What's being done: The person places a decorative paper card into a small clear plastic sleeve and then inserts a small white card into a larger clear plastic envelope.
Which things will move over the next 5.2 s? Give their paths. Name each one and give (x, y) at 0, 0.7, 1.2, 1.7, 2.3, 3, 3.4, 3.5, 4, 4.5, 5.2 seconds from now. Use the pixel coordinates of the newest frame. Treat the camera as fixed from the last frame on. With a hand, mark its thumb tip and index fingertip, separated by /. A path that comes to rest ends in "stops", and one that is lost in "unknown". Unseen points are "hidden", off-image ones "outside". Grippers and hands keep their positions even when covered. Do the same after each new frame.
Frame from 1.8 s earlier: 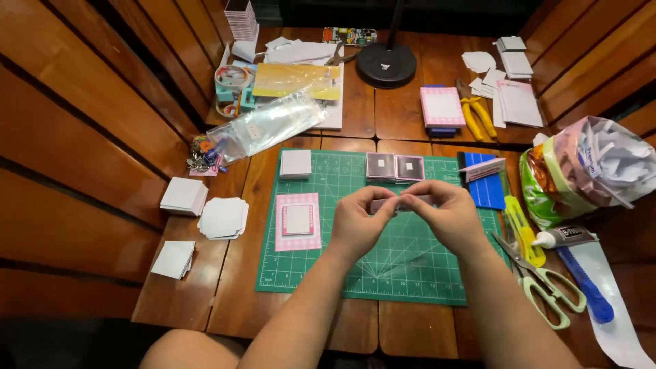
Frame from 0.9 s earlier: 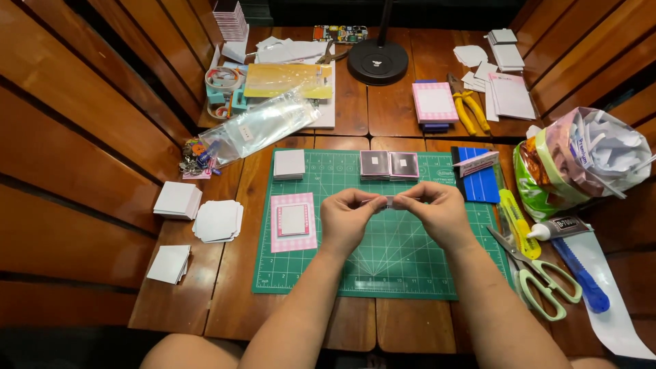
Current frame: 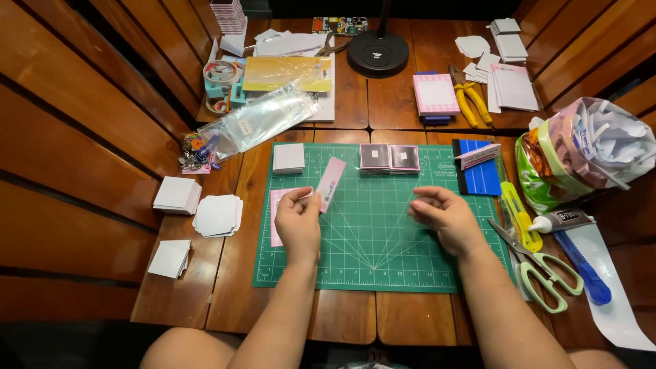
clear plastic sleeve with pink header: (367, 203) (380, 215) (378, 217) (369, 214) (380, 218) (372, 217) (359, 228) (343, 237) stops
left hand: (318, 196)/(311, 189) (335, 228)/(329, 197) (333, 228)/(330, 201) (327, 226)/(324, 200) (334, 228)/(332, 203) (322, 228)/(321, 204) (300, 224)/(276, 202) (300, 222)/(277, 199) (297, 234)/(292, 199) (295, 233)/(286, 202) (297, 205)/(283, 180)
right hand: (412, 208)/(413, 191) (421, 208)/(433, 170) (415, 203)/(418, 193) (415, 218)/(414, 189) (408, 217)/(413, 183) (413, 202)/(408, 195) (428, 204)/(411, 192) (434, 203)/(415, 187) (432, 204)/(421, 189) (401, 213)/(395, 200) (331, 229)/(348, 200)

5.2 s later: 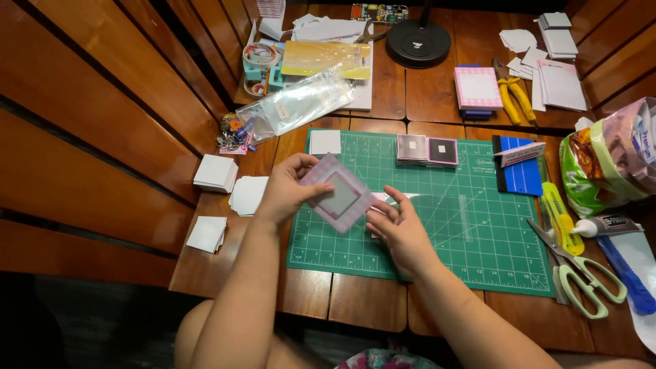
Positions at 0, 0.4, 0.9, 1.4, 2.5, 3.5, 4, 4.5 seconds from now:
clear plastic sleeve with pink header: (422, 216) (422, 216) (422, 216) (422, 216) (422, 216) (480, 219) (478, 219) (470, 216)
pink checkered card with white back: (337, 194) (395, 196) (416, 210) (429, 217) (528, 196) (519, 200) (507, 203) (508, 202)
small pink-framed square with black back: (337, 194) (392, 195) hidden hidden (314, 202) stops
left hand: (337, 191)/(322, 164) (374, 191)/(345, 174) (383, 199)/(395, 193) (388, 199)/(411, 198) (404, 211)/(399, 183) (445, 201)/(443, 201) (446, 202)/(444, 199) (450, 205)/(447, 198)
right hand: (368, 217)/(385, 189) (394, 205)/(405, 198) (446, 211)/(449, 191) (443, 215)/(441, 205) (524, 212)/(526, 203) (526, 213)/(544, 199) (515, 213)/(532, 197) (517, 204)/(525, 186)

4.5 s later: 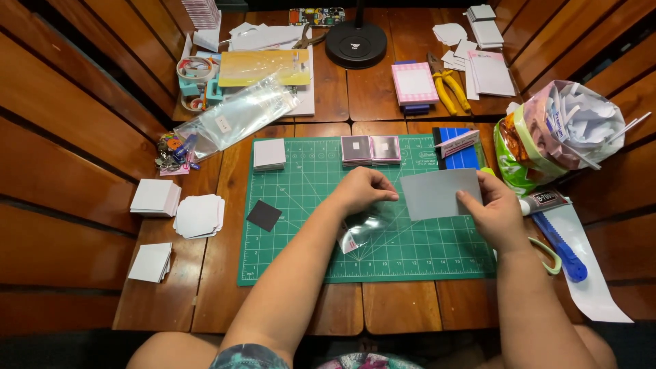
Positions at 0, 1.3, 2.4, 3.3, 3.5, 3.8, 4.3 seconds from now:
clear plastic sleeve with pink header: (369, 221) (373, 226) (385, 242) (382, 233) stops
pink checkered card with white back: (441, 194) (413, 197) (408, 190) (387, 209) (385, 213) (381, 218) (381, 222)
left hand: (397, 200)/(395, 194) (406, 184)/(402, 190) (390, 180)/(390, 185) (376, 175)/(380, 177) (379, 173)/(385, 177) stops
right hand: (456, 193)/(461, 175) (430, 190)/(429, 176) (420, 175)/(424, 155) (406, 186)/(403, 175) (406, 191)/(401, 180) (408, 195)/(397, 189) (408, 196)/(396, 193)

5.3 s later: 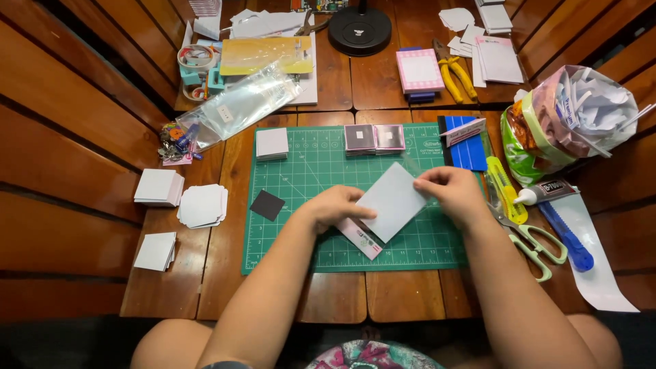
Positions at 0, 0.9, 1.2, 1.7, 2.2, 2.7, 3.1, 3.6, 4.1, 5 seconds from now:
clear plastic sleeve with pink header: (387, 207) (360, 213) (349, 207) (352, 211) (373, 208) (371, 207) (371, 206) (371, 206) (373, 199) (372, 196)
pink checkered card with white back: (392, 202) (363, 217) (353, 214) (354, 215) (373, 213) (372, 211) (372, 211) (373, 209) (373, 202) (373, 200)
left hand: (374, 207)/(376, 201) (368, 169)/(366, 153) (370, 233)/(366, 211) (353, 248)/(353, 238) (365, 243)/(364, 239) (364, 242)/(362, 243) (361, 241)/(361, 242) (360, 239)/(359, 235) (363, 234)/(362, 226) (362, 230)/(363, 231)
right hand: (412, 189)/(414, 185) (381, 245)/(390, 215) (388, 252)/(387, 227) (381, 250)/(378, 230) (389, 245)/(387, 231) (389, 241)/(391, 241) (394, 242)/(394, 239) (392, 239)/(393, 232) (392, 234)/(395, 222) (392, 228)/(393, 227)

